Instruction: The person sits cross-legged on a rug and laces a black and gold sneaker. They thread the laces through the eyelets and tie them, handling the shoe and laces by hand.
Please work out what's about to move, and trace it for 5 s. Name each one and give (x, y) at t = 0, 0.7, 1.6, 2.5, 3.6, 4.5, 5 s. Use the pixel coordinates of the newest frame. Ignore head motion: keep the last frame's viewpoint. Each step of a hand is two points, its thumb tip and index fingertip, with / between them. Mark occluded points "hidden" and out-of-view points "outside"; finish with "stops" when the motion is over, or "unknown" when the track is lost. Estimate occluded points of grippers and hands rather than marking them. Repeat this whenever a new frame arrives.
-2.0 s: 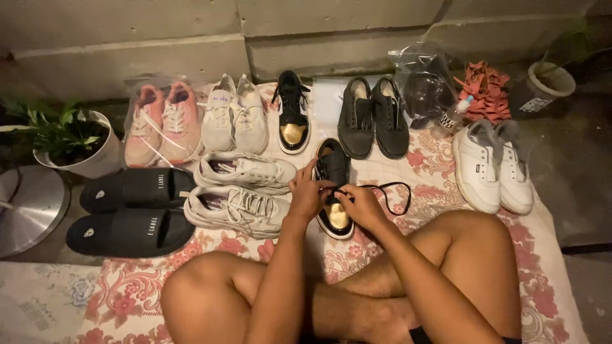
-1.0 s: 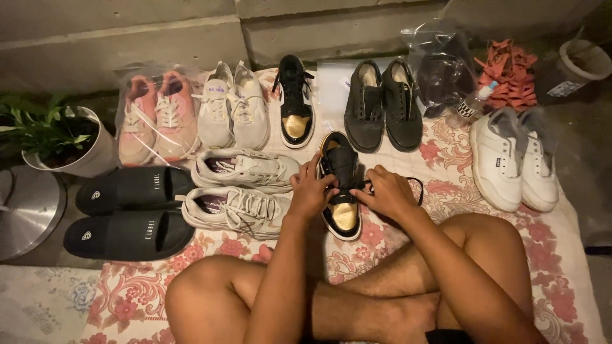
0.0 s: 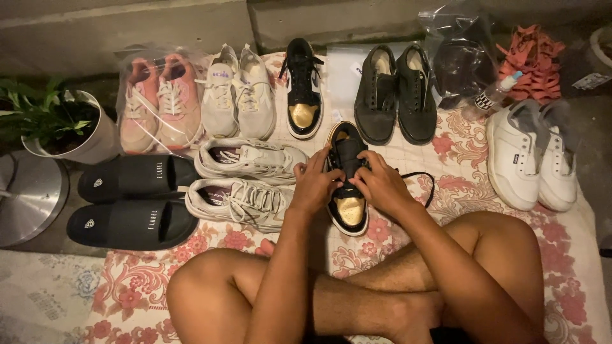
black shoelace: (411, 174) (369, 181) (378, 179) (408, 174) stops
left hand: (341, 184)/(341, 180) (339, 185)/(341, 181) (325, 192)/(324, 198) (336, 196)/(325, 193) (339, 187)/(341, 191) (331, 182)/(335, 187) (327, 179)/(331, 184)
right hand: (355, 179)/(363, 181) (383, 171)/(393, 196) (325, 201)/(329, 203) (353, 182)/(364, 179) (360, 178)/(358, 186) (363, 180)/(360, 188) (368, 199)/(368, 202)

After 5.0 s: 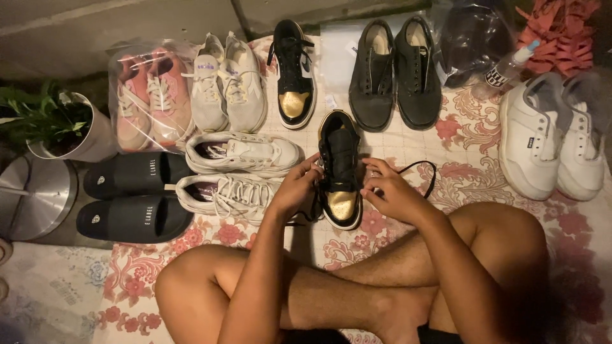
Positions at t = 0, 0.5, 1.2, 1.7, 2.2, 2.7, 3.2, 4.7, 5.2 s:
black shoelace: (409, 166) (370, 199) (399, 174) (369, 190) (368, 190) (368, 187) (361, 186) (400, 171) (367, 194)
left hand: (319, 174)/(325, 179) (318, 182)/(322, 186) (334, 192)/(335, 194) (340, 187)/(345, 186) (319, 188)/(325, 184) (342, 197)/(345, 202) (299, 237)/(297, 229) (339, 187)/(339, 202) (343, 185)/(340, 205)
right hand: (364, 194)/(365, 196) (381, 215)/(388, 218) (347, 186)/(343, 181) (366, 169)/(361, 168) (377, 164)/(375, 165) (361, 172)/(360, 175) (390, 156)/(389, 165) (354, 188)/(344, 182) (372, 169)/(365, 164)

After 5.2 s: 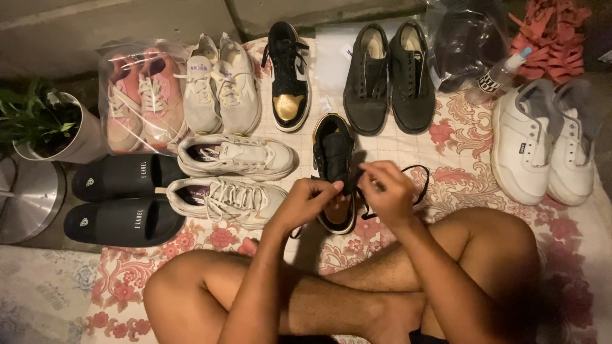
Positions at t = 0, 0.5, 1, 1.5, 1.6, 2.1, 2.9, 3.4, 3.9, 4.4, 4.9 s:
black shoelace: (361, 196) (360, 188) (360, 188) (361, 191) (364, 192) (359, 192) (357, 182) (352, 181) (344, 185) (350, 170) (362, 168)
left hand: (338, 187)/(335, 207) (318, 221)/(316, 229) (302, 232)/(296, 242) (316, 234)/(311, 234) (309, 218)/(314, 220) (340, 185)/(342, 178) (341, 181)/(346, 175) (339, 181)/(342, 181) (283, 176)/(287, 173) (287, 173)/(285, 169) (302, 172)/(294, 158)
right hand: (368, 171)/(361, 166) (411, 158)/(414, 149) (406, 163)/(407, 151) (419, 161)/(423, 148) (406, 163)/(410, 148) (361, 175)/(359, 166) (355, 174)/(359, 167) (348, 174)/(356, 169) (349, 174)/(353, 175) (415, 172)/(422, 185) (412, 134)/(420, 161)

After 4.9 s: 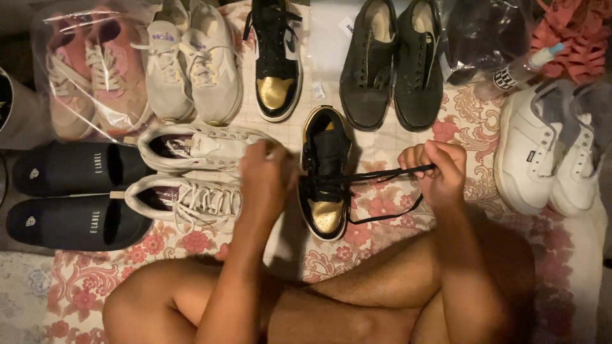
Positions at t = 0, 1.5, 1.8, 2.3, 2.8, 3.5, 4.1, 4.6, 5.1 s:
black shoelace: (365, 177) (351, 176) (353, 178) (366, 221) (364, 222) (295, 199) (290, 196) (332, 174) (333, 184)
left hand: (294, 173)/(285, 156) (250, 178)/(244, 179) (247, 173)/(241, 163) (325, 191)/(320, 170) (285, 195)/(283, 183) (253, 220)/(252, 216) (242, 217)/(236, 216) (321, 180)/(318, 169) (327, 183)/(321, 173)
right hand: (430, 144)/(435, 175) (372, 162)/(378, 176) (364, 168)/(371, 180) (342, 181)/(349, 189) (343, 174)/(353, 187) (332, 173)/(341, 184) (333, 182)/(340, 183) (345, 175)/(337, 178) (341, 184)/(341, 181)

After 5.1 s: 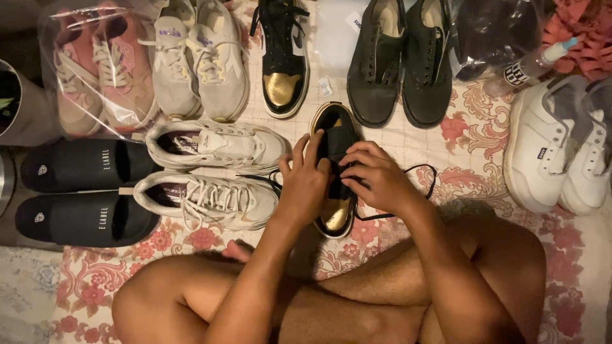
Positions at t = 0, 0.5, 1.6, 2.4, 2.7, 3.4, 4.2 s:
black and gold sneaker: (335, 170) (332, 172) (332, 171) (349, 187) (339, 166) (316, 168) (316, 168)
black shoelace: (337, 180) (334, 182) (353, 196) (405, 179) (412, 177) (420, 170) (364, 243)
left hand: (331, 179)/(324, 169) (320, 183)/(315, 159) (325, 184)/(315, 180) (421, 257)/(418, 248) (350, 203)/(350, 188) (359, 245)/(367, 235) (327, 275)/(328, 258)
right hand: (344, 179)/(345, 177) (346, 173)/(345, 175) (353, 167)/(355, 185) (488, 149)/(492, 173) (532, 144)/(533, 158) (350, 201)/(332, 187) (373, 235)/(374, 233)

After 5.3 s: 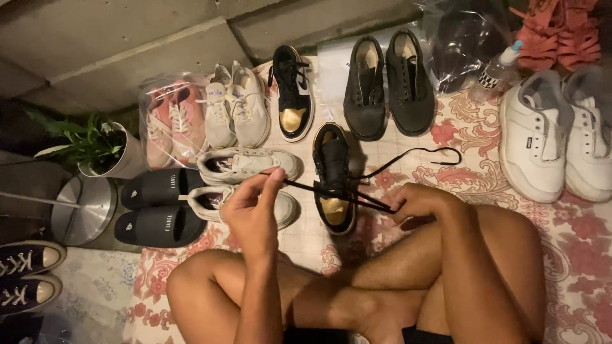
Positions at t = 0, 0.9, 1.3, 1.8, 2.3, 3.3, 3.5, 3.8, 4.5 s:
black shoelace: (349, 196) (364, 196) (365, 194) (358, 199) (384, 161) (384, 159) (392, 158) (362, 190) (364, 186)
left hand: (281, 172)/(277, 177) (311, 176)/(311, 173) (315, 188)/(314, 173) (317, 180)/(318, 174) (314, 181)/(314, 173) (321, 175)/(317, 170) stops
right hand: (394, 226)/(394, 216) (407, 224)/(414, 219) (409, 220)/(418, 219) (343, 178)/(343, 177) (336, 178)/(331, 176) (337, 177)/(329, 174) (334, 162)/(328, 156) (325, 149)/(326, 142) (330, 144)/(333, 142)

